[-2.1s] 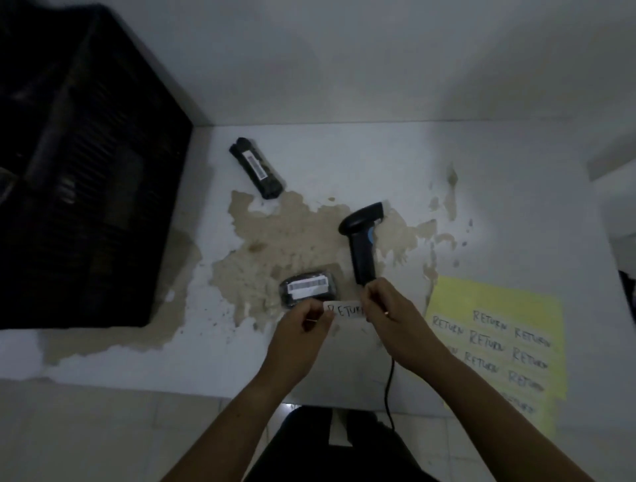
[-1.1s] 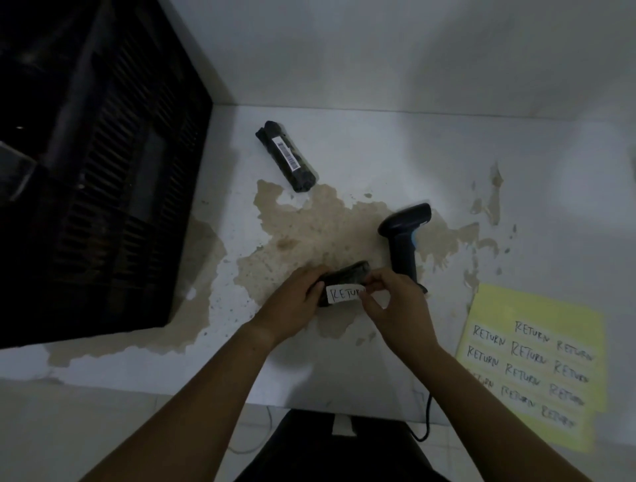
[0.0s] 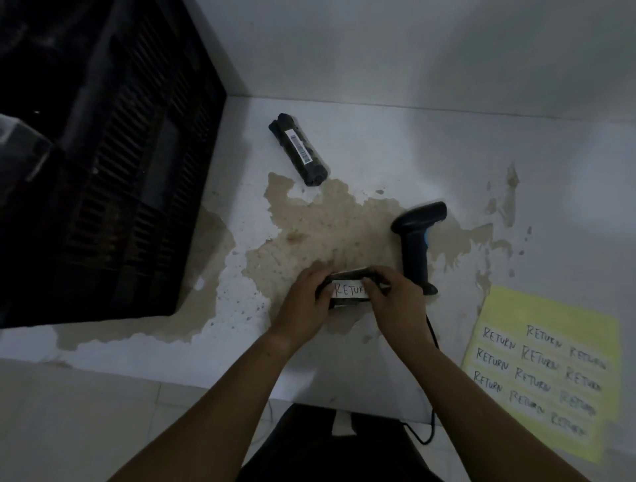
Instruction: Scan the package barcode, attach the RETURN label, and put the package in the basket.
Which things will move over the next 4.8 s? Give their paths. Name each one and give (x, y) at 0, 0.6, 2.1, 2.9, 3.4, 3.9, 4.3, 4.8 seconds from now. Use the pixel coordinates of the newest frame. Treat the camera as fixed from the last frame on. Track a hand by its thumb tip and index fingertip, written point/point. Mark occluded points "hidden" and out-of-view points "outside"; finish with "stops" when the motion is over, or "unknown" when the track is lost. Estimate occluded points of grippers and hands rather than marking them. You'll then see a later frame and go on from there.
short black wrapped package: (352, 287) (355, 283) (72, 91) hidden hidden hidden hidden hidden
long black wrapped package: (299, 149) (299, 149) hidden (298, 149) (301, 217) (330, 248) (345, 244) (372, 234)
black handheld barcode scanner: (415, 241) (415, 241) (415, 241) (415, 241) (415, 241) (414, 241) (445, 271) (465, 324)
left hand: (332, 282)/(335, 266) (318, 268)/(320, 260) outside (271, 282)/(256, 237) (250, 215)/(235, 220) (294, 255)/(296, 249) (305, 255)/(312, 245) (329, 254)/(337, 238)
right hand: (366, 278)/(369, 266) (368, 308)/(374, 269) (46, 111)/(39, 73) (303, 182)/(323, 162) (340, 228)/(327, 208) (393, 261)/(426, 237) (442, 289)/(428, 276) (456, 366)/(448, 362)

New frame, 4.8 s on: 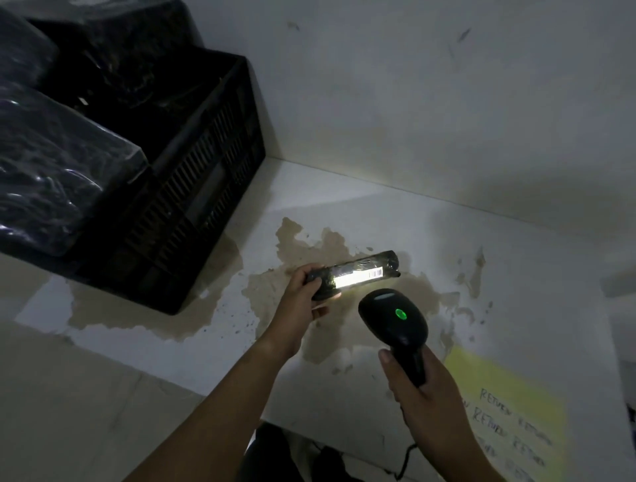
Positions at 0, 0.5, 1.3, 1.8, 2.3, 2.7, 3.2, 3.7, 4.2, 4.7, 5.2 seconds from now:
long black wrapped package: (354, 275) (342, 271) (339, 266) (346, 312) (346, 316) (345, 310) stops
black handheld barcode scanner: (399, 333) (393, 341) (400, 337) (413, 300) (405, 303) stops
left hand: (317, 281)/(325, 271) (307, 279)/(317, 267) (297, 269)/(311, 260) (323, 311)/(313, 300) (314, 323)/(310, 302) (380, 367)/(386, 332) (439, 434)/(449, 366) (433, 430)/(456, 355) stops
right hand: (384, 356)/(383, 362) (372, 368)/(377, 378) (382, 370)/(382, 364) (396, 323)/(420, 301) (401, 328)/(429, 310) (480, 420)/(488, 399) (467, 419)/(474, 402) (471, 408)/(472, 404) (469, 405)/(471, 403) (469, 404)/(471, 404) (477, 405)/(474, 406)

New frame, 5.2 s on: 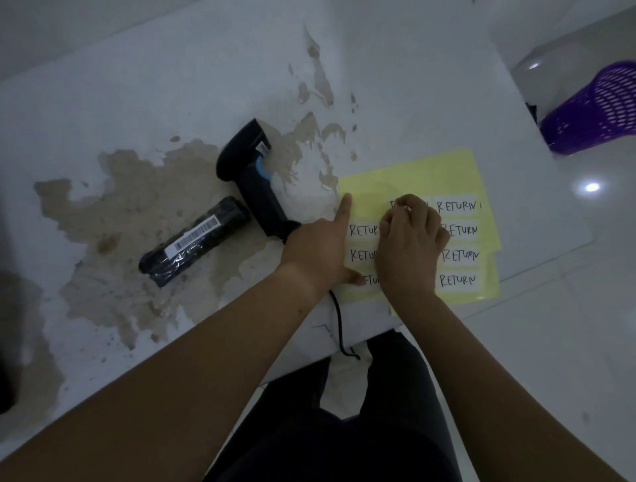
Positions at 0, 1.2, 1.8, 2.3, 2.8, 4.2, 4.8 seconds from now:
white RETURN label: (364, 230) (365, 229) (326, 251) (226, 275) (165, 262) (182, 249) (178, 239)
left hand: (364, 281)/(345, 190) (359, 264)/(346, 190) (312, 253)/(307, 247) (219, 278)/(229, 276) (164, 271)/(164, 256) (148, 261)/(153, 245) (149, 260)/(152, 233)
right hand: (393, 222)/(392, 225) (384, 228)/(389, 229) (347, 255)/(352, 254) (249, 275)/(248, 266) (221, 252)/(216, 247) (199, 244)/(205, 246) (186, 230)/(198, 225)

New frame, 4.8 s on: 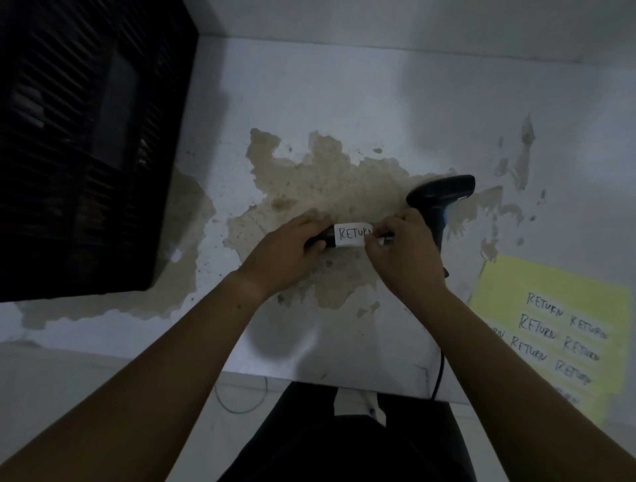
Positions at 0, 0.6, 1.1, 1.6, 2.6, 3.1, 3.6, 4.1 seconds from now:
long black wrapped package: (358, 235) (361, 231) (358, 232) (357, 231) (355, 238) (355, 245) (377, 247) outside
white RETURN label: (354, 235) (354, 231) (353, 232) (355, 230) (354, 237) (353, 245) (373, 248) outside
left hand: (323, 238)/(331, 217) (336, 227)/(331, 221) (338, 229)/(330, 222) (337, 228)/(330, 220) (345, 234)/(340, 230) (323, 259)/(332, 234) (318, 282)/(304, 235) unknown
right hand: (369, 232)/(375, 232) (375, 250)/(380, 242) (372, 233)/(372, 227) (375, 233)/(378, 222) (372, 231)/(370, 217) (375, 249)/(376, 217) (435, 262)/(428, 219) (147, 74)/outside

